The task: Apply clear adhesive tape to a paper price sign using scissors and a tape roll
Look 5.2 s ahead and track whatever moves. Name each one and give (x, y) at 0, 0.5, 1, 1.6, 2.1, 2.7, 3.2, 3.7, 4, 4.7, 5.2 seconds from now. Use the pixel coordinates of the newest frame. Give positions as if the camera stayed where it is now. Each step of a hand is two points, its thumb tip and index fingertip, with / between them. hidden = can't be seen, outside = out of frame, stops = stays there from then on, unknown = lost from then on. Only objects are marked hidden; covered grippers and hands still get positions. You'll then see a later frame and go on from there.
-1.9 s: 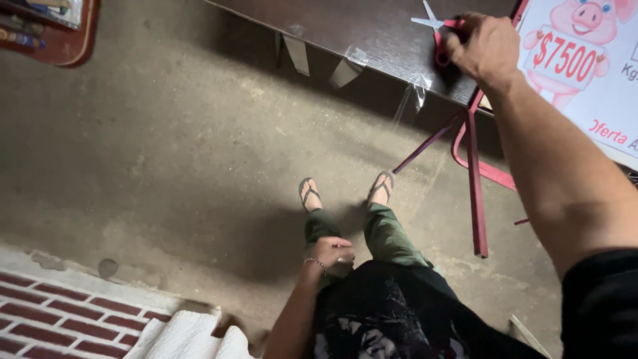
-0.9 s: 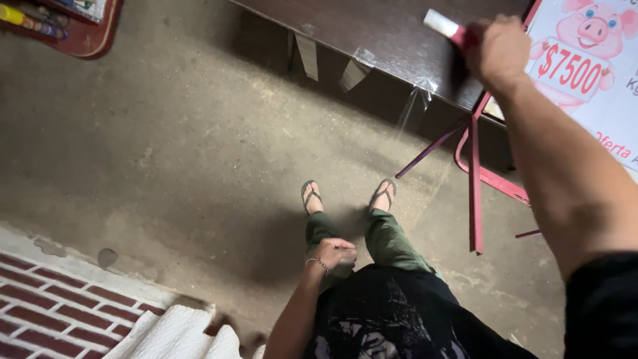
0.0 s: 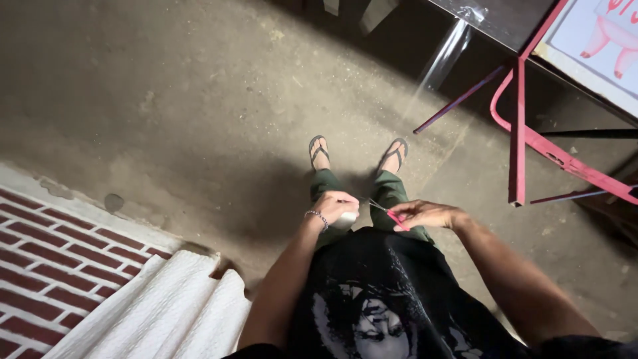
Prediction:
pink-handled scissors: (391, 214) (376, 211) (375, 209) (334, 241) (488, 10) outside outside stops
roll of clear tape: (346, 216) (345, 219) (344, 220) (291, 217) (264, 165) (233, 60) outside outside outside outside outside
long strip of clear tape: (421, 95) (416, 102) (416, 102) (448, 35) stops
left hand: (359, 207)/(358, 201) (360, 208)/(359, 202) (356, 210)/(356, 204) (300, 203)/(301, 199) (270, 148)/(275, 146) (238, 49)/(245, 48) outside outside outside outside outside
right hand: (396, 230)/(388, 215) (381, 230)/(371, 211) (382, 227)/(373, 213) (332, 287)/(310, 245) (469, 49)/(506, 24) outside outside outside outside outside outside

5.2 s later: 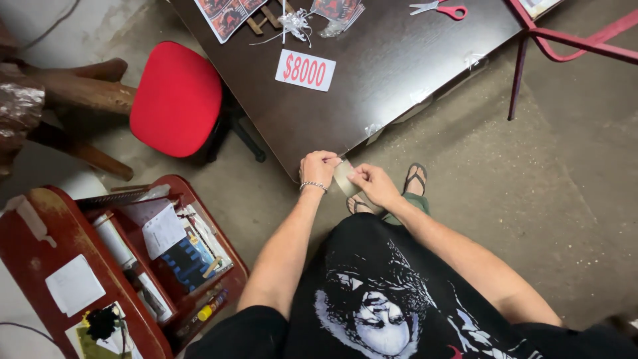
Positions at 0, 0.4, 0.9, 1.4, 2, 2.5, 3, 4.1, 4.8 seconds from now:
roll of clear tape: (347, 178) (347, 174) (347, 174) (341, 166) (354, 164) stops
long strip of clear tape: (469, 70) (469, 70) (469, 70) (469, 70) (469, 70) (470, 73) (518, 107) outside outside
left hand: (338, 161)/(336, 156) (340, 157)/(335, 152) (334, 160)/(317, 157) (313, 231)/(305, 232) (333, 230)/(327, 234) (404, 230)/(397, 233) (478, 157)/(455, 153) outside outside
right hand: (350, 177)/(352, 179) (351, 173)/(353, 175) (354, 178)/(356, 179) (349, 180)/(352, 166) (480, 99)/(489, 93) (483, 69)/(490, 57) (546, 101)/(556, 63) outside unknown

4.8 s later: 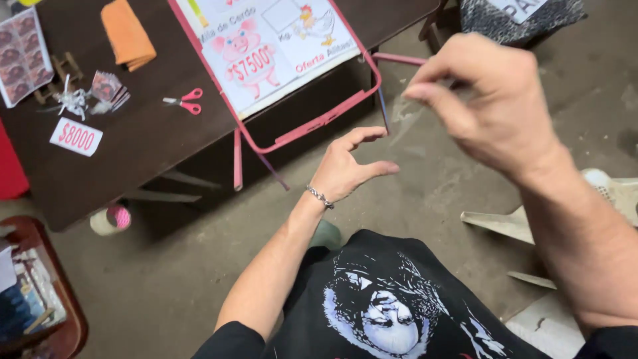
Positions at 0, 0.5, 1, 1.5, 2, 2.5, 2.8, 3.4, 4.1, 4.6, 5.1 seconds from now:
long strip of clear tape: (401, 125) (426, 14) outside outside (272, 26) (275, 31) (275, 30) outside outside (318, 15) (274, 28)
left hand: (396, 170)/(386, 134) (404, 130)/(415, 121) (350, 84)/(350, 85) (266, 94)/(262, 96) (204, 75)/(207, 79) (207, 78)/(206, 80) (209, 79)/(210, 80) (272, 51)/(267, 57) (292, 55)/(288, 59) (245, 65)/(243, 66) (209, 71)/(207, 75)

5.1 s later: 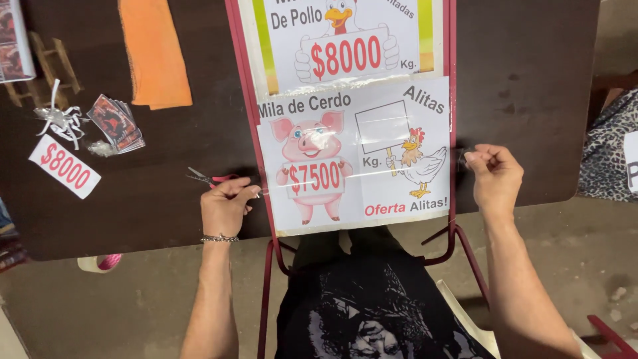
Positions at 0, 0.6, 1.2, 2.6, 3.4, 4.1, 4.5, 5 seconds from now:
long strip of clear tape: (363, 172) (366, 154) (362, 151) (362, 146) (364, 147) (364, 146) (364, 149) (359, 149)
left hand: (256, 186)/(251, 181) (260, 166)/(264, 168) (262, 160)/(265, 168) (265, 156)/(266, 165) (266, 154)/(267, 164) (266, 155)/(259, 168) (378, 203)/(363, 153) (405, 205)/(395, 150)
right hand: (470, 154)/(476, 150) (470, 136)/(472, 140) (464, 135)/(466, 140) (462, 129)/(464, 137) (460, 130)/(461, 135) stops

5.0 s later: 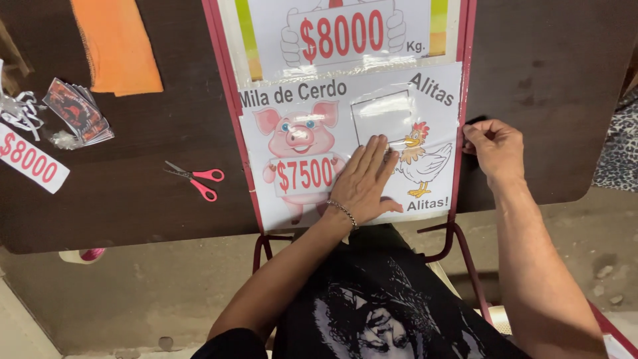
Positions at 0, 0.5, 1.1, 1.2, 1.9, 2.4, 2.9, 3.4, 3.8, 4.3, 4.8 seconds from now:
left hand: (404, 210)/(396, 151) (434, 216)/(433, 153) (452, 224)/(463, 160) (453, 215)/(459, 154) (450, 199)/(443, 143) (441, 183)/(433, 144) (437, 182)/(433, 144) (445, 180)/(435, 129) (446, 178)/(439, 128) (463, 182)/(447, 127) (474, 188)/(454, 129)
right hand: (467, 127)/(468, 133) (465, 128)/(466, 131) (464, 129)/(464, 131) (464, 129)/(464, 130) (464, 131)/(464, 132) (463, 132)/(465, 132) (461, 138)/(464, 137) (462, 136)/(466, 136) (464, 132)/(467, 133) (467, 131)/(473, 126) (483, 125)/(481, 123)

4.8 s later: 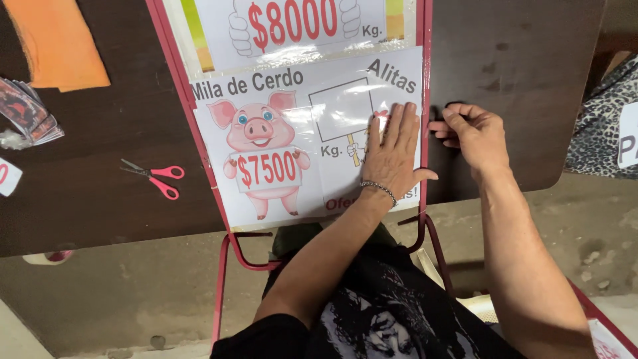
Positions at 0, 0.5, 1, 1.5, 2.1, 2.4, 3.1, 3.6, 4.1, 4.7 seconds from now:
left hand: (440, 178)/(418, 118) (438, 180)/(420, 116) (438, 181)/(421, 114) (399, 219)/(394, 174) (214, 230)/(213, 231) (196, 220)/(200, 233) (190, 210)/(196, 225) (190, 210)/(195, 223) stops
right hand: (446, 112)/(445, 111) (443, 112)/(442, 112) (460, 122)/(458, 120) (377, 175)/(377, 163) (259, 203)/(293, 139) (258, 205)/(288, 141) (237, 217)/(253, 155) (210, 227)/(222, 163) (191, 236)/(196, 171) (209, 208)/(236, 148)

